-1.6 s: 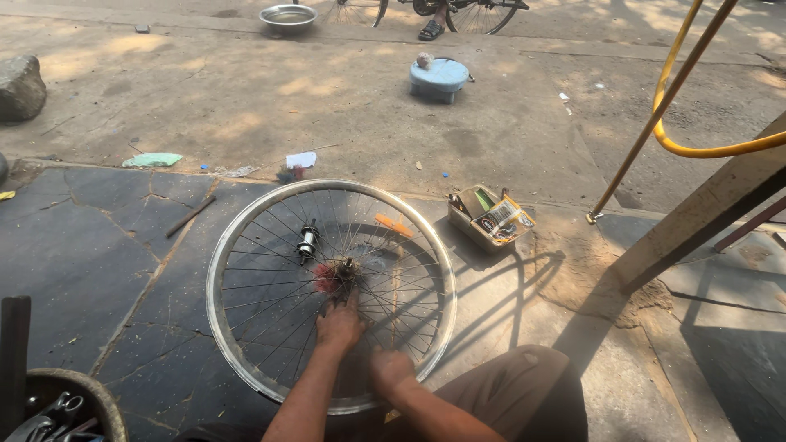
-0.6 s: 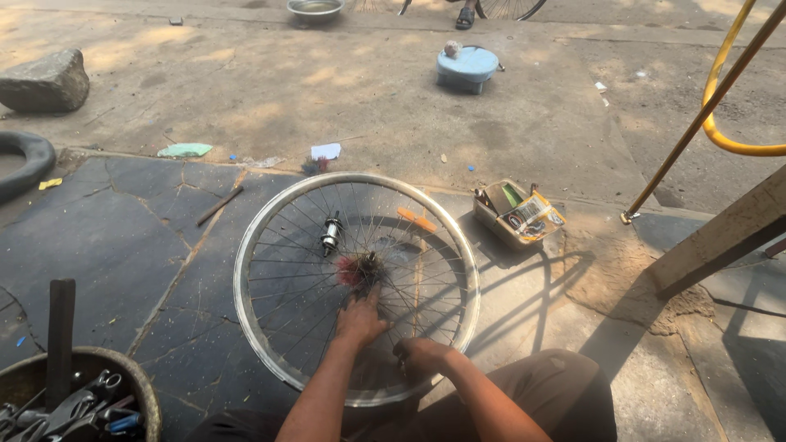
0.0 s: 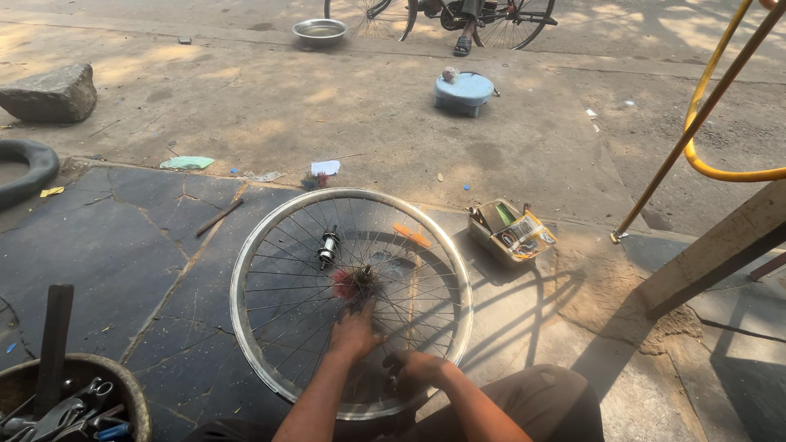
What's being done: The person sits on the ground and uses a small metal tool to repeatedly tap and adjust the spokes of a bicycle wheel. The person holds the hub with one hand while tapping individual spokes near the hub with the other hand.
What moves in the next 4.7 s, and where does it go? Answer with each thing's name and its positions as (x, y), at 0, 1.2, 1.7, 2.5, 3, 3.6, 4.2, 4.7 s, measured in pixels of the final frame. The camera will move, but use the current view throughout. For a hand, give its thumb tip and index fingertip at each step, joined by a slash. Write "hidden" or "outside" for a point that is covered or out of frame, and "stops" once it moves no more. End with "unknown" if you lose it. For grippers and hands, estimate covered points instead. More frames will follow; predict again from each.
right hand: (397, 383)/(385, 364) (386, 370)/(392, 363) (385, 382)/(388, 366) (384, 381)/(392, 372) (384, 392)/(397, 373) (388, 384)/(390, 365) (383, 378)/(391, 369) (403, 393)/(388, 375)

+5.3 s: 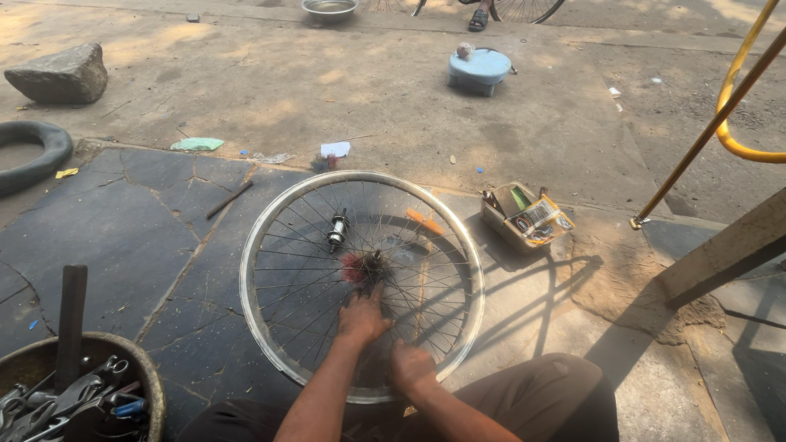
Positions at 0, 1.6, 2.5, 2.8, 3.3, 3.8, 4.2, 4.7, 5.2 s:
small metal spoke tool: hidden (402, 369) (393, 350) (394, 350) (394, 350) (394, 350) (393, 350) (392, 351) hidden
right hand: (389, 367)/(398, 352) (410, 375)/(396, 356) (394, 359)/(392, 351) (401, 363)/(393, 355) (392, 360)/(395, 347) (393, 359)/(404, 345) (395, 360)/(390, 344) (387, 369)/(392, 349) (389, 358)/(393, 348)

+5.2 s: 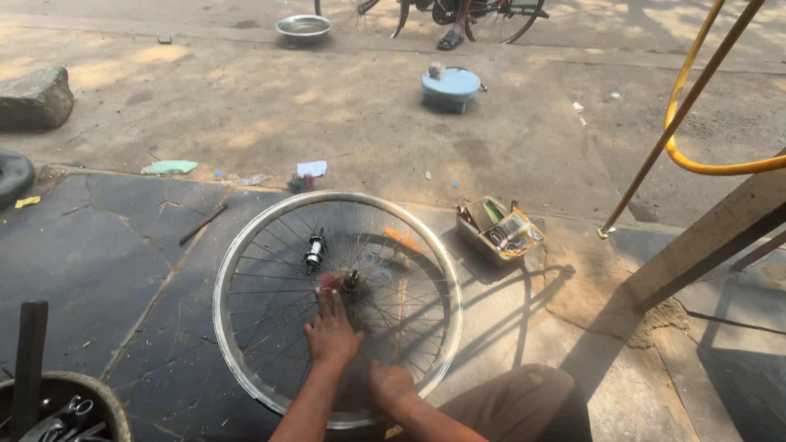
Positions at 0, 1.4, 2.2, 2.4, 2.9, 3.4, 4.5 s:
right hand: (368, 382)/(372, 370) (378, 395)/(366, 374) (376, 387)/(375, 369) (371, 377)/(375, 367) (373, 402)/(386, 396) (374, 385)/(385, 381) (379, 379)/(380, 371)

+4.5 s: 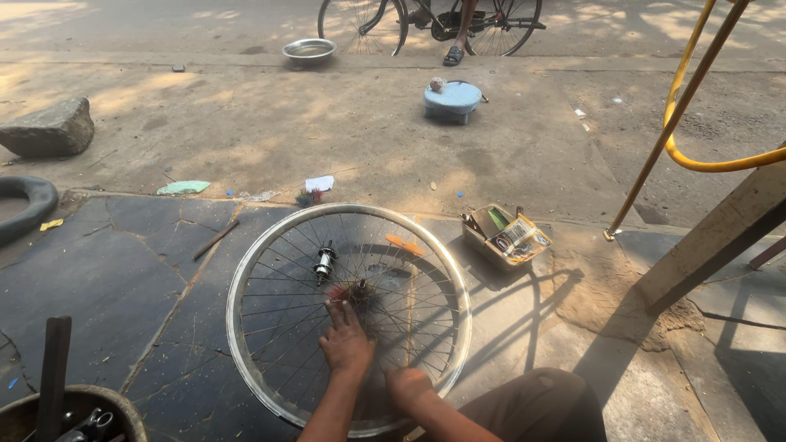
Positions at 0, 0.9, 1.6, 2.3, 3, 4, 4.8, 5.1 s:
small metal spoke tool: hidden hidden (396, 387) hidden hidden (383, 386) (374, 394) (377, 397)
right hand: (390, 386)/(392, 378) (389, 381)/(392, 381) (402, 402)/(394, 395) (395, 391)/(399, 391) (395, 396)/(399, 383) (387, 400)/(383, 386) (374, 405)/(372, 383) (380, 407)/(368, 385)

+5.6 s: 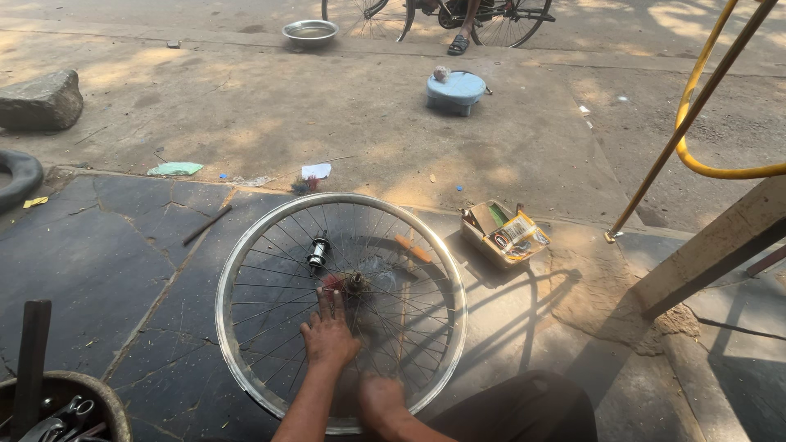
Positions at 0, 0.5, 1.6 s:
right hand: (362, 397)/(367, 380) (364, 404)/(353, 391) (373, 438)/(369, 399)

